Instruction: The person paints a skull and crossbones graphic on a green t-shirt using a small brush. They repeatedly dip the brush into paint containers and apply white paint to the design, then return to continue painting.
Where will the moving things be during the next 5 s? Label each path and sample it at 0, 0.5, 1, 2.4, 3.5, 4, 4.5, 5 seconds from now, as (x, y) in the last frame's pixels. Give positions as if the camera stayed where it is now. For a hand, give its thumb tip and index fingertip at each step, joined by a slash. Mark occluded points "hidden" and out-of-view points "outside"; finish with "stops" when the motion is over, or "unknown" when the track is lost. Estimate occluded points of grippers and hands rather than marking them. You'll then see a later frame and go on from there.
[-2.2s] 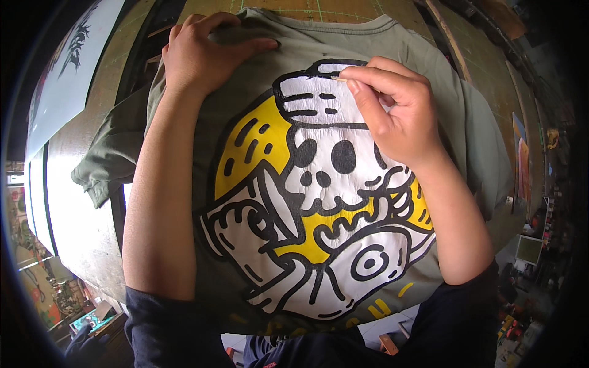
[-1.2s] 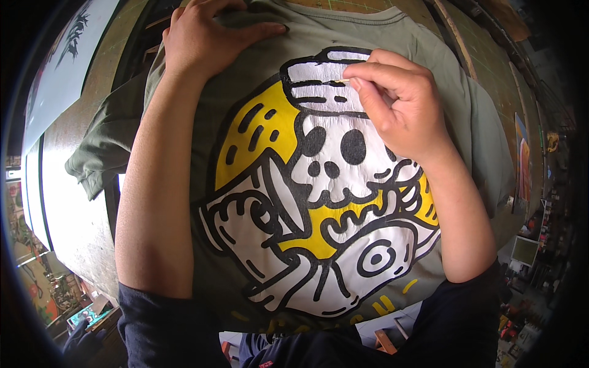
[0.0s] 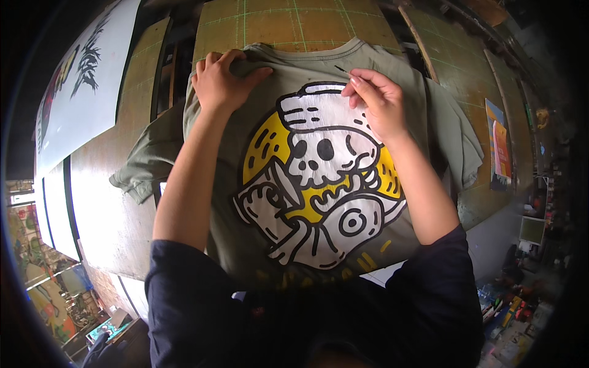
small thin paintbrush: (349, 74) (328, 66) (316, 100) (312, 114) (308, 114) stops
left hand: (265, 74)/(238, 59) (278, 61)/(260, 47) (279, 59)/(259, 59) (284, 57)/(263, 61) (282, 56)/(261, 61) (280, 56)/(259, 62) (274, 56)/(253, 62) (273, 56)/(253, 63)
right hand: (353, 81)/(346, 74) (330, 75)/(326, 66) (324, 104)/(320, 97) (323, 112)/(313, 108) (318, 112)/(309, 110) stops

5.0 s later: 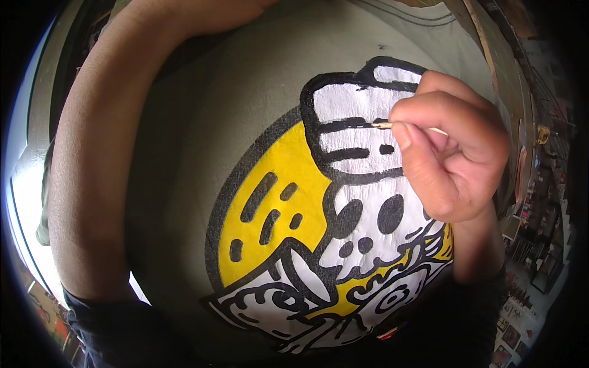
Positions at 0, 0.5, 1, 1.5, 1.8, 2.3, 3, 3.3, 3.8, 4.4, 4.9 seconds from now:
small thin paintbrush: (388, 125) (390, 122) (386, 130) (393, 129) (392, 122) (380, 134) (405, 135) (390, 134) (393, 136) (396, 140) (419, 140)
left hand: outside outside outside outside outside outside (332, 0)/(290, 1) outside/(280, 1) (332, 4)/(293, 6) (336, 8)/(299, 9) (353, 13)/(318, 15)
right hand: (410, 124)/(400, 125) (410, 125)/(399, 119) (404, 130)/(388, 119) (410, 129)/(397, 115) (410, 128)/(406, 109) (397, 131)/(388, 122) (420, 134)/(410, 127) (406, 132)/(396, 127) (407, 134)/(399, 126) (411, 138)/(405, 130) (427, 143)/(425, 136)

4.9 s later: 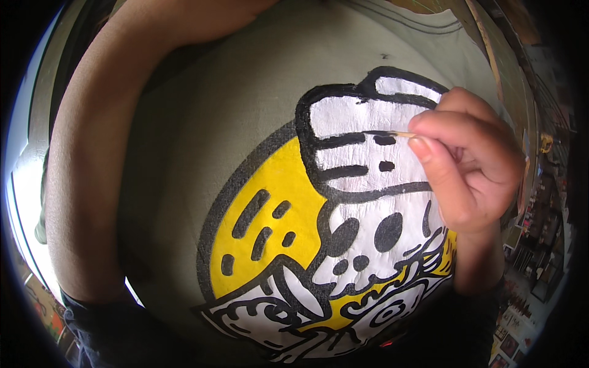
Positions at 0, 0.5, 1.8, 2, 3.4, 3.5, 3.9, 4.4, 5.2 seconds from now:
small thin paintbrush: (405, 134) (412, 144) (373, 107) (395, 103) (389, 110) (388, 107) (391, 117) (417, 138) (407, 143)
right hand: (417, 138)/(412, 127) (429, 144)/(422, 134) (396, 106)/(382, 88) (414, 109)/(402, 90) (417, 112)/(401, 98) (417, 111)/(401, 96) (417, 117)/(402, 104) (438, 141)/(429, 135) (431, 142)/(421, 138)

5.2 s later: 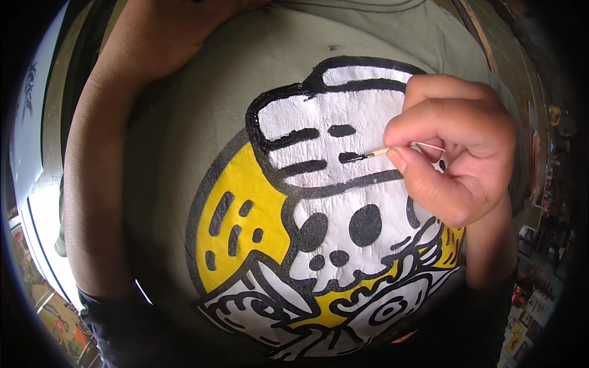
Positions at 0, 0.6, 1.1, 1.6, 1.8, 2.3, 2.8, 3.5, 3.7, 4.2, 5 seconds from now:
small thin paintbrush: (385, 151) (375, 156) (374, 157) (372, 151) (378, 150) (383, 124) (382, 129) (381, 123) (382, 122) (411, 125) (395, 144)
right hand: (409, 147)/(396, 146) (402, 150)/(386, 149) (401, 152)/(382, 148) (396, 151)/(381, 145) (405, 148)/(389, 136) (407, 124)/(391, 117) (406, 128)/(390, 120) (405, 123)/(389, 117) (406, 124)/(389, 117) (425, 136)/(419, 125) (417, 144)/(407, 139)

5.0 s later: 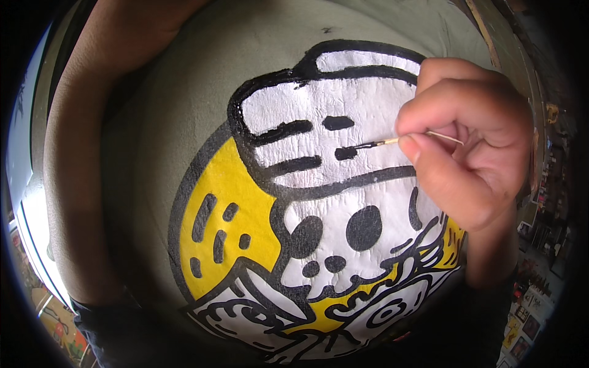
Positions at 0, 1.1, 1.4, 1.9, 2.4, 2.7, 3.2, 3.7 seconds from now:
small thin paintbrush: (397, 140) (376, 120) (369, 123) (398, 92) (511, 291) (463, 316) hidden hidden
left hand: outside outside outside outside outside (115, 268)/(82, 244) outside outside
right hand: (421, 140)/(410, 134) (403, 126)/(390, 114) (397, 120)/(378, 110) (418, 96)/(409, 78) (507, 302)/(511, 289) (461, 318)/(460, 317) unknown

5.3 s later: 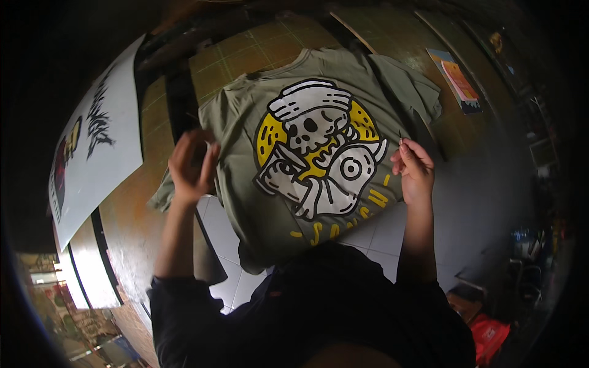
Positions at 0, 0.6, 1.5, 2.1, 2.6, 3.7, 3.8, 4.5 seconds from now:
small thin paintbrush: (401, 143) (362, 77) (344, 94) (343, 94) (343, 95) (345, 92) (349, 91) (488, 205)
left hand: (215, 148)/(211, 136) (319, 59)/(308, 60) (310, 58)/(304, 56) (310, 57)/(304, 56) (310, 57)/(304, 56) (311, 58)/(301, 56) (310, 60)/(301, 57) (121, 214)/(108, 196)
right hand: (404, 145)/(398, 139) (361, 81)/(360, 79) (349, 93)/(345, 93) (348, 95)/(345, 95) (347, 96)/(343, 93) (350, 93)/(346, 92) (350, 93)/(347, 91) (488, 213)/(487, 207)

